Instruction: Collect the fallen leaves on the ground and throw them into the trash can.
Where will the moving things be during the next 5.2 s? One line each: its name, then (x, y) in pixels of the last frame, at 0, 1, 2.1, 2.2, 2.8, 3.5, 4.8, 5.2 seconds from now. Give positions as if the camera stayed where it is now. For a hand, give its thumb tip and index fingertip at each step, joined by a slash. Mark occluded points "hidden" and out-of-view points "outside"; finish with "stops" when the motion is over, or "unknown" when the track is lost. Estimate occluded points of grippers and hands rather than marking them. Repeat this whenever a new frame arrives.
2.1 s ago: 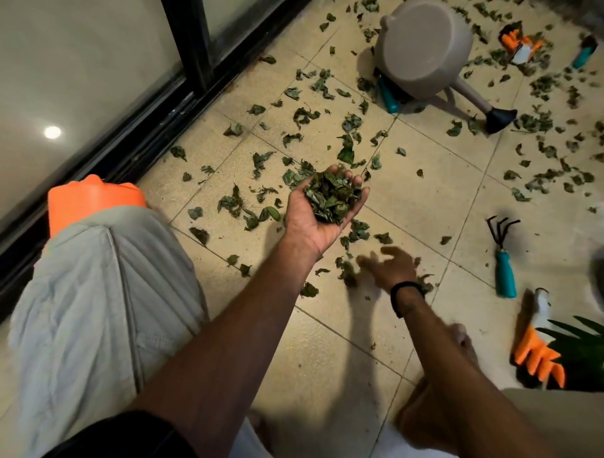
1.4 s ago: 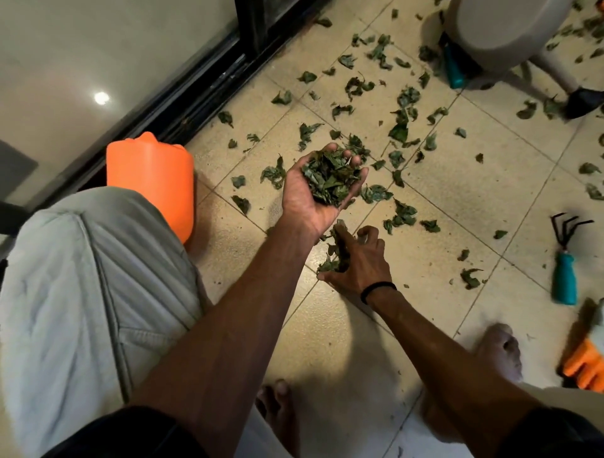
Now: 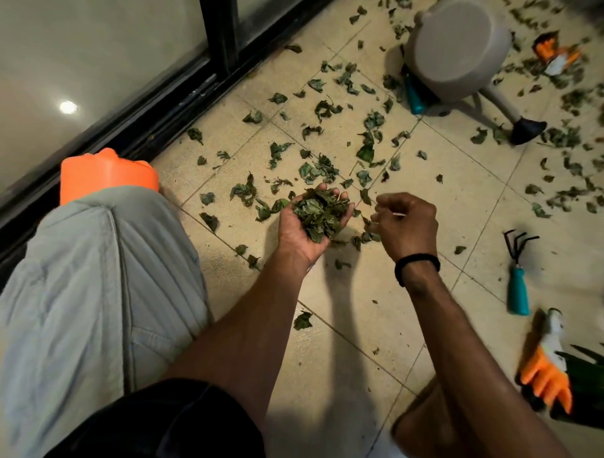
bunch of green leaves: (320, 212) (311, 214) (349, 240) (350, 242) (363, 248) (355, 245) (316, 238) (309, 237)
left hand: (312, 199)/(329, 190) (300, 201)/(317, 195) (359, 220)/(378, 219) (360, 221)/(379, 220) (378, 229)/(395, 228) (367, 223)/(388, 222) (321, 215)/(338, 210) (313, 217)/(328, 212)
right hand: (383, 212)/(375, 202) (338, 286)/(337, 284) (425, 300)/(431, 268) (434, 298)/(432, 269) (457, 301)/(456, 297) (426, 284)/(422, 281) (383, 244)/(380, 241) (362, 246)/(375, 229)

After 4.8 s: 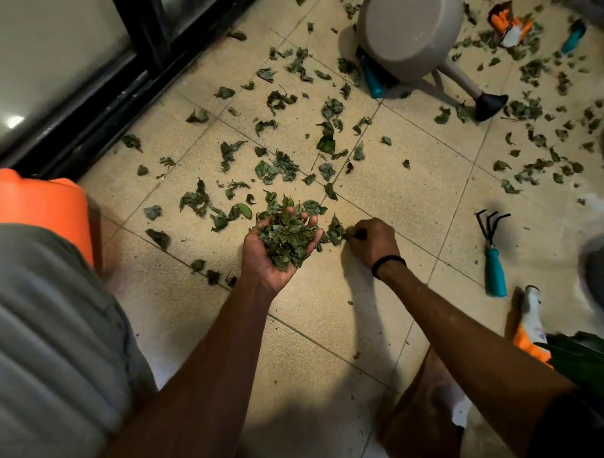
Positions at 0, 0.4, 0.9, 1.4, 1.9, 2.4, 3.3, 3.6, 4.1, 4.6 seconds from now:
bunch of green leaves: (287, 239) (279, 239) (281, 239) (274, 236) (288, 256) hidden outside stops
left hand: (280, 218)/(296, 211) (270, 222)/(285, 214) (271, 223)/(287, 215) (272, 214)/(292, 200) unknown
right hand: (353, 240)/(351, 237) (330, 245)/(342, 226) (316, 239)/(320, 230) (356, 204)/(356, 199) unknown

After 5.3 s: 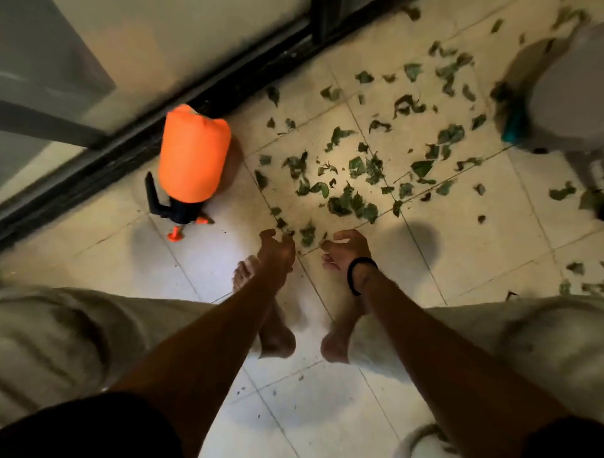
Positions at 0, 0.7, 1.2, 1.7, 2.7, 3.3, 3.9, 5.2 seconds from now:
pile of green leaves: (347, 196) (334, 173) (349, 175) (340, 175) (346, 170) (353, 165) (367, 169) (375, 167)
left hand: (294, 232)/(276, 232) (302, 157)/(296, 153) (331, 171)/(316, 143) (325, 147)/(315, 113) (390, 125)/(395, 91) (430, 49)/(424, 16) (397, 137)/(411, 109) (339, 146)/(338, 122)
right hand: (320, 244)/(332, 239) (339, 172)/(350, 166) (371, 179)/(375, 177) (374, 148)/(380, 140) (426, 78)/(458, 44) (435, 122)/(449, 90) (413, 164)/(421, 136) (431, 166)/(442, 148)

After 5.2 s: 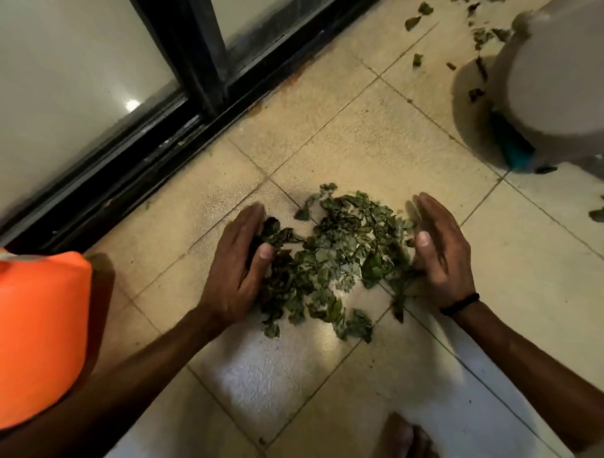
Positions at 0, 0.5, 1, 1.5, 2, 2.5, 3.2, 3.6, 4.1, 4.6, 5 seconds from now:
pile of green leaves: (335, 257) (343, 250) (336, 264) (331, 237) (330, 249) (280, 262) (290, 254) (353, 205) hidden hidden hidden
left hand: (267, 241)/(261, 207) (290, 222)/(284, 197) (295, 203)/(295, 183) (300, 190)/(349, 202) (314, 220)/(342, 216) (252, 236)/(268, 234) (259, 228)/(278, 228) (320, 154)/(349, 143) unknown
right hand: (421, 228)/(421, 199) (371, 210)/(384, 176) (310, 237)/(312, 204) (307, 217)/(307, 208) (317, 236)/(321, 221) (331, 320)/(354, 243) (330, 242)/(341, 247) (387, 120)/(380, 162) unknown

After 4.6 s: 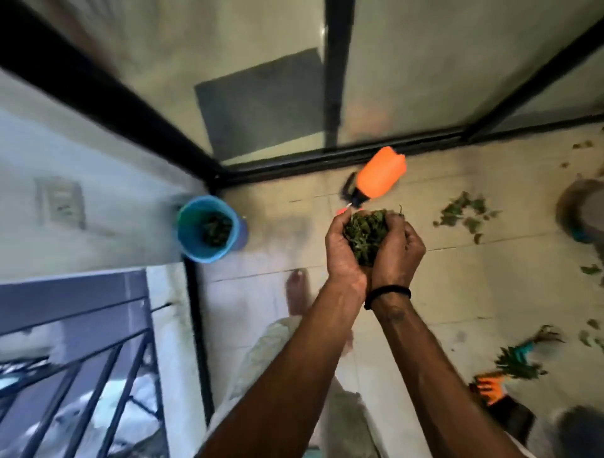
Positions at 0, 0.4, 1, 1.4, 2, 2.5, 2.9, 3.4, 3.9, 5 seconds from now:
pile of green leaves: (366, 234) (227, 252) (213, 230) stops
small bunch of green leaves: (465, 213) (465, 213) (465, 213) (465, 213) (465, 213) (465, 213) (465, 213) (465, 213) (465, 208) (462, 182)
left hand: (356, 220)/(374, 222) (182, 232)/(203, 230) (129, 230)/(162, 226) (120, 236)/(149, 248) (249, 228)/(256, 242) (483, 235)/(481, 249) (524, 216)/(525, 229) (454, 229)/(445, 207) (467, 220)/(477, 188) (463, 174)/(463, 174)
right hand: (386, 220)/(371, 221) (199, 233)/(197, 239) (195, 219)/(196, 227) (200, 222)/(195, 222) (309, 241)/(290, 246) (503, 271)/(477, 274) (563, 243)/(557, 253) (477, 233)/(505, 221) (453, 216)/(478, 193) (463, 182)/(467, 185)

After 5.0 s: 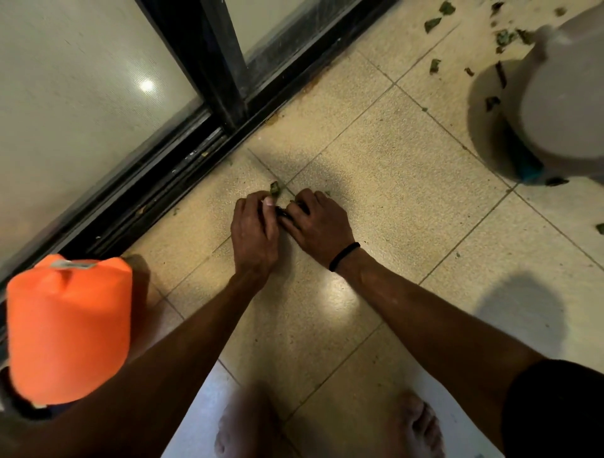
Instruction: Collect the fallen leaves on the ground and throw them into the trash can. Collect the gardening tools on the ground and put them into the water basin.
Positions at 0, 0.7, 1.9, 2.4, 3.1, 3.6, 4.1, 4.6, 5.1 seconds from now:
small bunch of green leaves: (283, 210) (371, 195) (396, 253) outside hidden outside outside stops
left hand: (265, 201)/(269, 197) (294, 201)/(294, 198) (352, 237)/(351, 242) unknown
right hand: (283, 212)/(296, 209) (360, 173)/(363, 183) (398, 226)/(396, 229) unknown

